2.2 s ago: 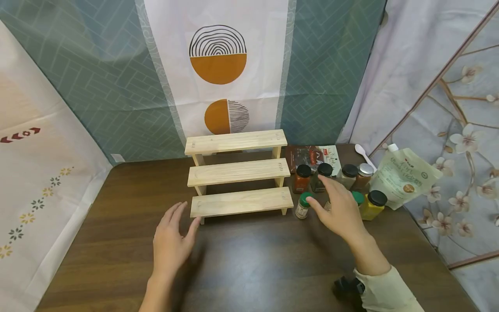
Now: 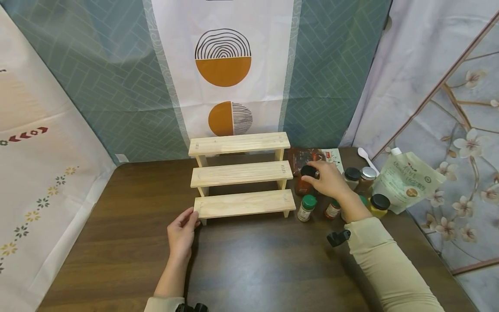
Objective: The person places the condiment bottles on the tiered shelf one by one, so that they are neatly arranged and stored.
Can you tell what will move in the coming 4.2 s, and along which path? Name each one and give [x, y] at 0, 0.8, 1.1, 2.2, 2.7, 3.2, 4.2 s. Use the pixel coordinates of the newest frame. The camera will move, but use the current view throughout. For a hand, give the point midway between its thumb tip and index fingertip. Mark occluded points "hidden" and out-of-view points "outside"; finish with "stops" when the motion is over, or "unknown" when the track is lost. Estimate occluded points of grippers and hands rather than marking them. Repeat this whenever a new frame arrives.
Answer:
black-lidded jar of red spice: [306, 180] [309, 160] [307, 152] [277, 139] [262, 135] [242, 130] [213, 129]
right hand: [302, 170] [306, 149] [304, 141] [273, 126] [256, 123] [236, 116] [208, 116]

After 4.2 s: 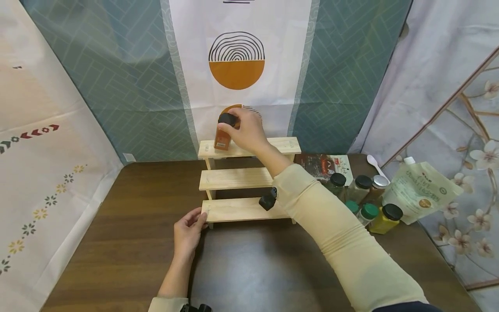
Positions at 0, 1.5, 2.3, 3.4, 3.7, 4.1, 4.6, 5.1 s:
right hand: [220, 119] [231, 125] [265, 140] [302, 157] [312, 159] [327, 159] [334, 173] [332, 179]

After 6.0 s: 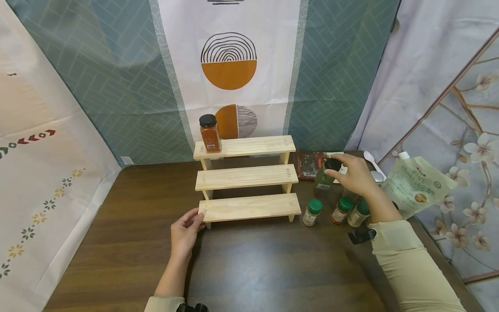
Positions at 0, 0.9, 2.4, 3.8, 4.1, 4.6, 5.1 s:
black-lidded jar of green herbs: [327, 174] [320, 151] [271, 132] [247, 130] stops
right hand: [326, 164] [318, 139] [264, 120] [238, 116] [244, 115] [264, 124] [280, 134]

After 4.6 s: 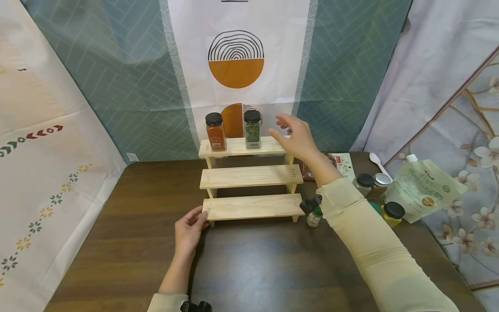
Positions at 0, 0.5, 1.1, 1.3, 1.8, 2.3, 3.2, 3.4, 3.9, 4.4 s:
right hand: [270, 123] [286, 134] [300, 145] [304, 148] [316, 157] [325, 162] [357, 167] [360, 170] [358, 180] [356, 182]

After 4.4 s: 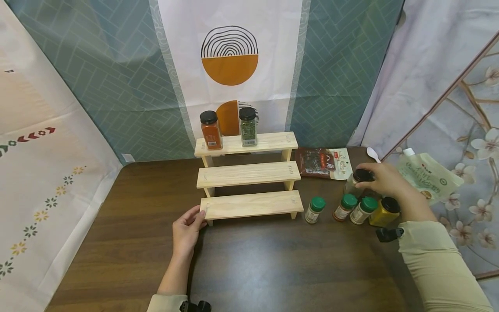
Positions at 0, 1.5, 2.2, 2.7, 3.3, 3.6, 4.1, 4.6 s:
black-lidded jar of beige powder: [357, 182] [329, 152] [307, 127] [291, 126] [284, 125] stops
right hand: [354, 177] [328, 141] [303, 115] [287, 114] [278, 111] [279, 111] [299, 115] [326, 131]

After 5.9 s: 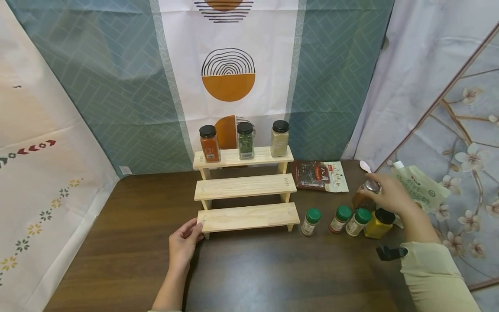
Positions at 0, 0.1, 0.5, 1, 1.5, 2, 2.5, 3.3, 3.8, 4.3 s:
silver-lidded jar of brown spice: [366, 194] [366, 194] [366, 194] [363, 192] [350, 178] [336, 177] [322, 173] [292, 172] [275, 172] [259, 172]
right hand: [361, 184] [363, 186] [364, 187] [362, 184] [351, 169] [335, 166] [320, 162] [287, 162] [268, 161] [251, 161]

